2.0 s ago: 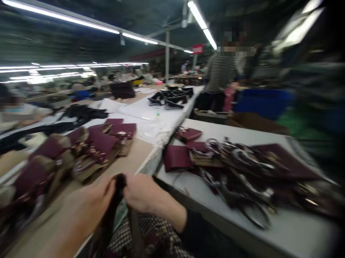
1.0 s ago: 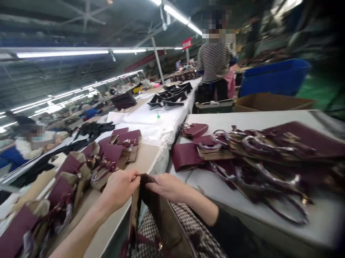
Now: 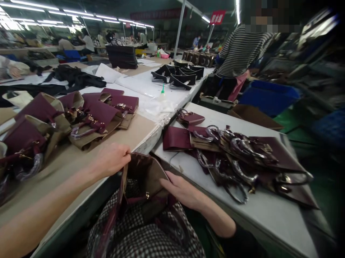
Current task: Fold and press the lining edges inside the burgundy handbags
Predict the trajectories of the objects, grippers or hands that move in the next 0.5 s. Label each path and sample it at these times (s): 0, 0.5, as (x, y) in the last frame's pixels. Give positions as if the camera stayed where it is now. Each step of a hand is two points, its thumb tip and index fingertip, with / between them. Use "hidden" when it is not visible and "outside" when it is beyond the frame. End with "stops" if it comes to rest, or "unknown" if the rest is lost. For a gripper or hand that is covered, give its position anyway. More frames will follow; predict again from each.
right hand: (162, 180)/(158, 182) (168, 197)/(168, 205)

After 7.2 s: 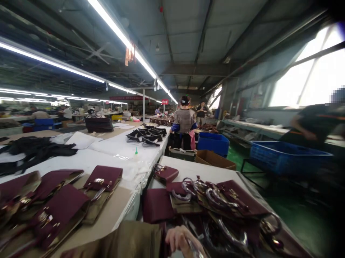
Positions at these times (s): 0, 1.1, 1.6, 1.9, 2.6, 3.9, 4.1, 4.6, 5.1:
burgundy handbag with olive lining: (135, 242) outside outside outside outside outside outside outside outside
right hand: (183, 232)/(177, 247) outside outside outside outside outside outside/(123, 257) (110, 257)/(117, 252) outside/(110, 252)

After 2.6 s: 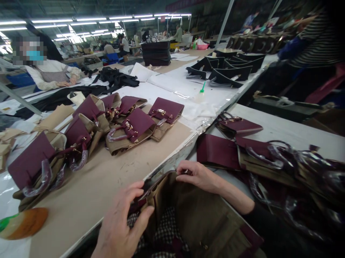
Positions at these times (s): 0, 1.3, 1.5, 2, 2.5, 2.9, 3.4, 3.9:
burgundy handbag with olive lining: (186, 222) (186, 217) (187, 217) (185, 215) (186, 213) (184, 212) (178, 214) (176, 216)
left hand: (144, 204)/(142, 192) (153, 190)/(150, 195) (152, 190)/(148, 188) (155, 195)/(153, 198) (156, 195)/(151, 203) (154, 196)/(149, 204) (143, 190)/(139, 191) (142, 192)/(136, 195)
right hand: (176, 179)/(181, 178) (183, 183)/(190, 183) (181, 181)/(191, 182) (177, 174)/(183, 174) (172, 173)/(177, 171) (168, 171)/(173, 170) (165, 173)/(161, 172) (166, 175)/(161, 175)

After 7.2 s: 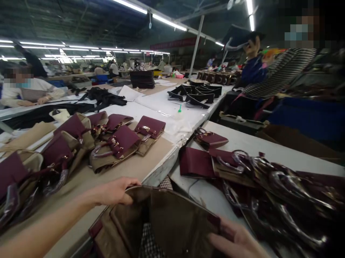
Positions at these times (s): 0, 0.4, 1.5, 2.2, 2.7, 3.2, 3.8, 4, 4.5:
burgundy handbag with olive lining: (159, 226) (150, 232) (155, 224) (151, 229) (152, 230) (153, 232) (151, 235) (150, 233) (151, 242)
left hand: (131, 202)/(144, 195) (129, 218)/(142, 194) (149, 195)/(141, 198) (151, 194)/(142, 196) (153, 193)/(151, 188) (156, 195)/(161, 200) (155, 197)/(158, 201) (155, 196)/(156, 203) (156, 200)/(159, 203)
right hand: (206, 234)/(192, 216) (197, 225)/(187, 209) (181, 201)/(172, 199) (182, 204)/(178, 210) (183, 209)/(177, 211) (169, 205)/(168, 207) (166, 200)/(172, 210) (173, 208)/(176, 212) (165, 210)/(168, 208)

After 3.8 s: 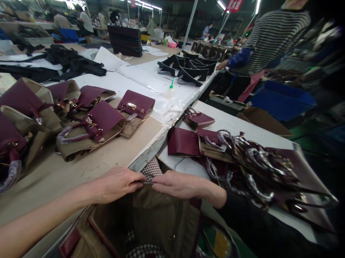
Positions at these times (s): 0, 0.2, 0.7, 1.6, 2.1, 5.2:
burgundy handbag with olive lining: (137, 228) (136, 226) (137, 235) (141, 228) (141, 224) hidden
left hand: (141, 185)/(145, 188) (141, 185)/(143, 191) (142, 189)/(147, 191) (136, 199)/(140, 181) (136, 194)/(134, 193) unknown
right hand: (155, 189)/(161, 198) (163, 196)/(165, 199) (154, 199)/(156, 195) (145, 196)/(141, 191) (154, 195)/(142, 187) unknown

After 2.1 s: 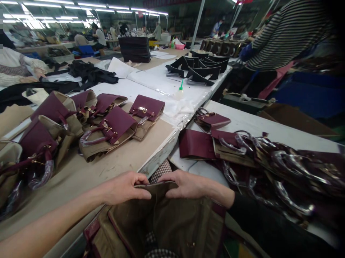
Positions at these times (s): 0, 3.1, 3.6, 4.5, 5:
burgundy handbag with olive lining: (156, 226) hidden hidden (184, 198) (165, 208)

